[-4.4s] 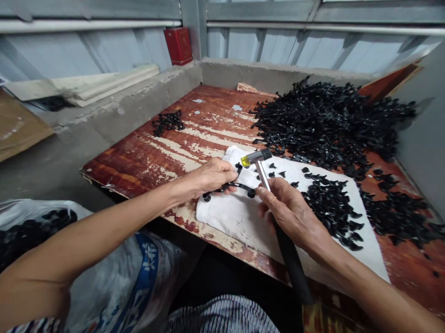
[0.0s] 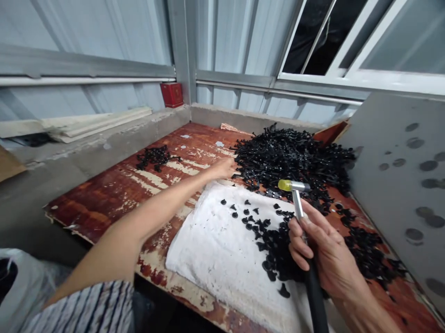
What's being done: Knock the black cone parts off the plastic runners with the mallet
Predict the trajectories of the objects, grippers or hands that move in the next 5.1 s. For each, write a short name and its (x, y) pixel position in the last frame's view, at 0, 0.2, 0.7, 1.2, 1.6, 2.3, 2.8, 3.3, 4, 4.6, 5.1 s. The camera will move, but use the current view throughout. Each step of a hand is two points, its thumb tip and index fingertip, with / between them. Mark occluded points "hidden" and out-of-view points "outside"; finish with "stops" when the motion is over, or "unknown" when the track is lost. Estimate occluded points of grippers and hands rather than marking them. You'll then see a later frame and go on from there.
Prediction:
yellow-tipped mallet with black handle: (306, 248) (313, 253) (332, 266) (328, 270) (323, 274) (322, 281) (313, 274) (310, 270) (310, 271) (289, 261) (263, 235)
black plastic runner: hidden (243, 169) (271, 194) (293, 223) (288, 229) (233, 208) (212, 199) stops
left hand: (231, 171)/(232, 169) (246, 179)/(248, 173) (272, 189)/(272, 185) (289, 226)/(294, 221) (293, 242)/(294, 231) (247, 210)/(242, 204) (217, 198)/(215, 197) (219, 198)/(217, 198) (219, 199)/(217, 198) (220, 198)/(217, 193) (218, 199)/(216, 195)
right hand: (300, 217)/(295, 202) (308, 220)/(302, 206) (325, 218)/(320, 220) (313, 223)/(312, 224) (304, 231)/(304, 232) (304, 237)/(303, 238) (296, 236)/(298, 236) (292, 236)/(297, 236) (291, 236)/(294, 234) (262, 242)/(258, 215) (243, 222)/(229, 198)

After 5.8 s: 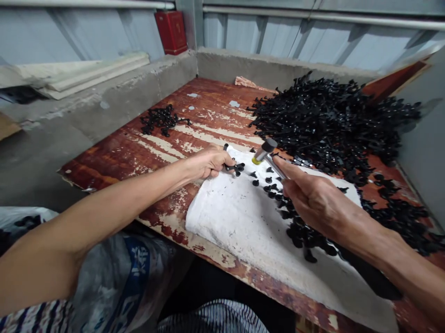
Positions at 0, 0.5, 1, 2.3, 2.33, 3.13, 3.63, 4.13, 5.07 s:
yellow-tipped mallet with black handle: (313, 213) (298, 206) (318, 239) (319, 237) (319, 238) (318, 237) (316, 236) (305, 216) (298, 202)
black plastic runner: (231, 166) (229, 162) (239, 159) stops
left hand: (234, 164)/(233, 162) (233, 161)/(232, 159) (244, 157)/(242, 156) (245, 160)/(244, 158) (245, 160)/(244, 158) (244, 160)/(243, 157) (248, 159)/(244, 155) (244, 159)/(237, 154) (243, 157)/(239, 154)
right hand: (282, 185)/(264, 164) (271, 185)/(257, 167) (301, 200)/(300, 174) (305, 201)/(302, 176) (305, 201)/(302, 176) (306, 201)/(303, 176) (293, 201)/(286, 173) (285, 190)/(274, 160) (277, 185)/(267, 155)

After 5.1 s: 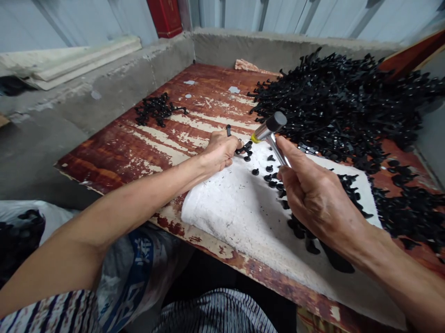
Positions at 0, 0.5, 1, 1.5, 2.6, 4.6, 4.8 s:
yellow-tipped mallet with black handle: (300, 190) (303, 196) (306, 202) (325, 224) (327, 229) (320, 212) (320, 205)
black plastic runner: (239, 147) (238, 148) (238, 147) (243, 181) stops
left hand: (242, 145)/(236, 141) (242, 147)/(234, 142) (243, 142)/(237, 141) (252, 176)/(240, 184) (250, 174)/(241, 182) (243, 175)/(237, 179) (250, 173)/(235, 177)

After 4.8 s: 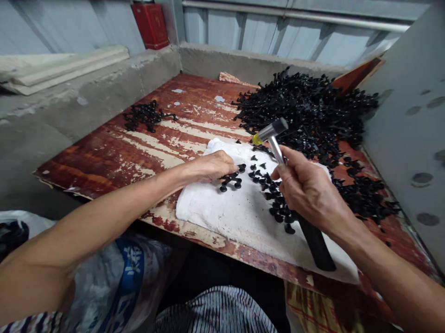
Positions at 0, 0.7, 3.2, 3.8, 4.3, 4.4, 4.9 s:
yellow-tipped mallet with black handle: (293, 192) (293, 216) (394, 315) (394, 295) (391, 303) (375, 290) (322, 275)
black plastic runner: hidden hidden hidden (283, 156) (287, 152) (311, 189) (279, 218)
left hand: (238, 172)/(225, 175) (235, 173)/(228, 182) outside/(254, 318) (276, 154)/(281, 158) (301, 152)/(305, 156) (287, 188)/(308, 192) (268, 191)/(253, 177)
right hand: (278, 168)/(266, 151) (280, 180)/(273, 173) (416, 292)/(413, 274) (407, 273)/(390, 257) (388, 267)/(370, 255) (400, 257)/(358, 242) (306, 235)/(308, 233)

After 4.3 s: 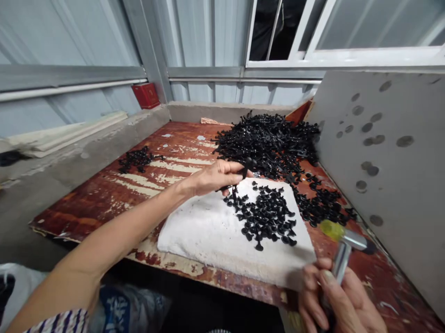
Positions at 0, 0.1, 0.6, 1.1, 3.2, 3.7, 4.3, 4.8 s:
yellow-tipped mallet with black handle: (330, 301) (302, 286) (265, 280) (261, 279) (274, 253) (267, 219) (262, 219) (247, 220)
black plastic runner: (238, 180) (258, 207) (235, 236) (225, 247) (216, 197) (215, 196) (215, 199) (221, 212)
left hand: (245, 180)/(252, 182) (241, 209)/(258, 210) (225, 213)/(219, 202) (234, 240)/(229, 245) (218, 197)/(216, 195) (219, 195)/(215, 193) (221, 196)/(217, 195) (213, 203)/(212, 206)
right hand: (319, 266)/(315, 259) (308, 252)/(294, 247) (250, 246)/(259, 245) (244, 241)/(247, 245) (261, 237)/(250, 205) (252, 210)/(243, 180) (246, 206)/(240, 186) (229, 202)/(234, 201)

